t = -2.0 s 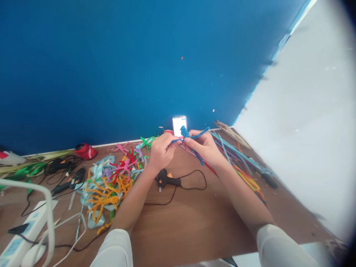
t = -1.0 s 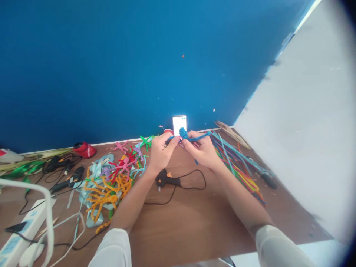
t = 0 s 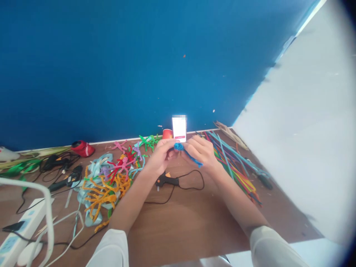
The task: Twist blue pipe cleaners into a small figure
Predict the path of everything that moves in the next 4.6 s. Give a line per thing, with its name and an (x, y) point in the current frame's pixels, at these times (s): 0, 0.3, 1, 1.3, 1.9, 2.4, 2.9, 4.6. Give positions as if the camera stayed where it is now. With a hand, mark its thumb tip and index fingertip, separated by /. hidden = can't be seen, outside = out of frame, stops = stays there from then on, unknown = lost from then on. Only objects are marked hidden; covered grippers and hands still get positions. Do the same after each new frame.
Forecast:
blue pipe cleaner figure: (181, 148) (189, 134) (184, 141) (180, 141) (164, 154) (165, 155) (165, 155) (170, 148)
left hand: (180, 138)/(175, 153) (183, 145)/(182, 136) (173, 138)/(174, 143) (189, 153)/(189, 142) (172, 140)/(171, 146) (175, 146)/(175, 148) (174, 142)/(172, 148) (174, 143)/(179, 139)
right hand: (181, 148)/(182, 153) (185, 136)/(189, 144) (180, 144)/(182, 151) (180, 142)/(182, 159) (187, 147)/(179, 143) (189, 151)/(182, 150) (187, 151)/(181, 152) (219, 196)/(226, 204)

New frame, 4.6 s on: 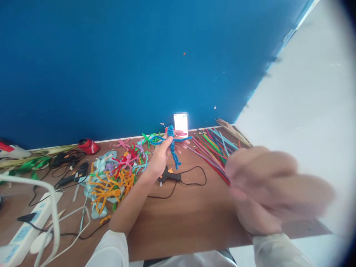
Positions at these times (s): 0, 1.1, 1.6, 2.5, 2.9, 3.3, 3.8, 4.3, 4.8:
blue pipe cleaner figure: (172, 141) (181, 140) (180, 137) (186, 138) (185, 141) (189, 136) (189, 137) (189, 135) (184, 139)
left hand: (175, 135)/(180, 133) (178, 139)/(176, 136) (175, 138)/(175, 138) (178, 143)/(178, 146) (177, 139)/(176, 146) (180, 145)/(180, 137) (180, 144)/(180, 143) (175, 146)/(181, 144) (176, 144)/(174, 146)
right hand: (218, 180)/(224, 183) (184, 143)/(183, 146) (189, 134)/(196, 122) (181, 143)/(181, 147) (182, 145)/(183, 150) (184, 139)/(187, 146) (183, 141)/(185, 146) (184, 141)/(186, 145) (181, 145)/(184, 153)

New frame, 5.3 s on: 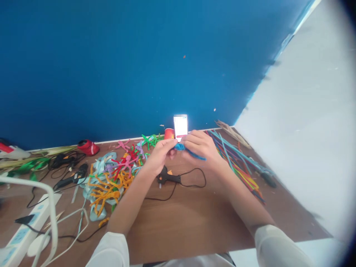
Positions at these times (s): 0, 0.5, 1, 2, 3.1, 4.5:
blue pipe cleaner figure: (182, 148) (188, 136) (182, 148) (186, 140) (188, 142) (187, 163)
left hand: (179, 140)/(173, 151) (179, 145)/(179, 140) (179, 143)/(174, 152) (179, 149)/(180, 146) (173, 145)/(178, 144) (181, 147)/(174, 157)
right hand: (181, 149)/(181, 151) (183, 139)/(184, 142) (184, 146)/(178, 147) (180, 142)/(180, 148) (182, 145)/(184, 152) (180, 157)/(185, 163)

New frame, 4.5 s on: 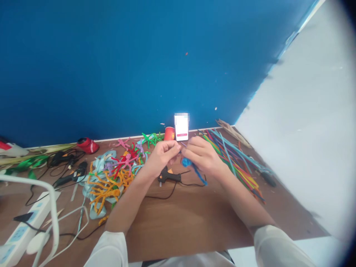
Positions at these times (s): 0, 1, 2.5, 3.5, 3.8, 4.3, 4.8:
blue pipe cleaner figure: (189, 162) (192, 149) (195, 146) (196, 144) (194, 147) (194, 153) (192, 145)
left hand: (183, 146)/(175, 156) (179, 144)/(177, 151) (182, 147)/(178, 154) (176, 144)/(180, 146) (177, 143)/(177, 148) (181, 143)/(177, 146) (176, 142)/(176, 145)
right hand: (181, 156)/(186, 162) (182, 149)/(186, 155) (184, 150)/(188, 155) (184, 146)/(186, 153) (181, 147)/(187, 153) (182, 146)/(186, 153) (180, 143)/(184, 152)

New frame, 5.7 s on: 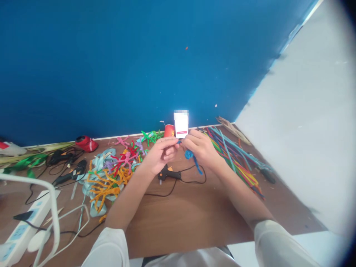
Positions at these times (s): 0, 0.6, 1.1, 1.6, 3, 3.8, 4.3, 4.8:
blue pipe cleaner figure: (191, 156) (195, 157) (193, 150) (200, 146) (207, 160) (206, 151) (199, 169) (205, 149)
left hand: (179, 138)/(176, 149) (178, 141)/(174, 150) (180, 139)/(177, 145) (177, 147)/(177, 151) (183, 150)/(175, 155) (179, 149)/(180, 154) stops
right hand: (183, 145)/(185, 153) (183, 148)/(187, 156) (182, 146)/(182, 148) (182, 147)/(185, 153) (184, 151)/(190, 160) (182, 148)/(185, 155) (184, 151)/(186, 160) (183, 146)/(187, 154)

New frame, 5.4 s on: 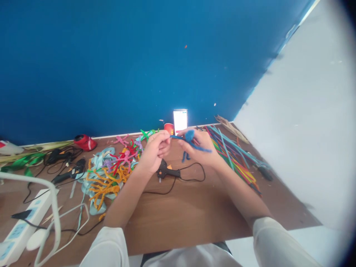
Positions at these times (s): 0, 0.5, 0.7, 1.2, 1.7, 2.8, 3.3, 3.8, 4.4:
blue pipe cleaner figure: (190, 141) (182, 132) (182, 134) (179, 130) (179, 128) (165, 124) (165, 126) (166, 128) (159, 124)
left hand: (172, 136)/(167, 144) (176, 135)/(174, 145) (176, 138)/(177, 141) (168, 135)/(175, 131) (165, 130)/(168, 129) (172, 131)/(169, 128) (175, 136)/(168, 130) (172, 138)/(170, 127) (164, 131)/(160, 126)
right hand: (180, 141)/(181, 142) (181, 134)/(181, 140) (182, 130)/(182, 141) (181, 125)/(185, 132) (177, 124)/(179, 129) (173, 141)/(177, 143) (177, 137)/(185, 145) (176, 134)/(185, 143) (189, 124)/(195, 135)

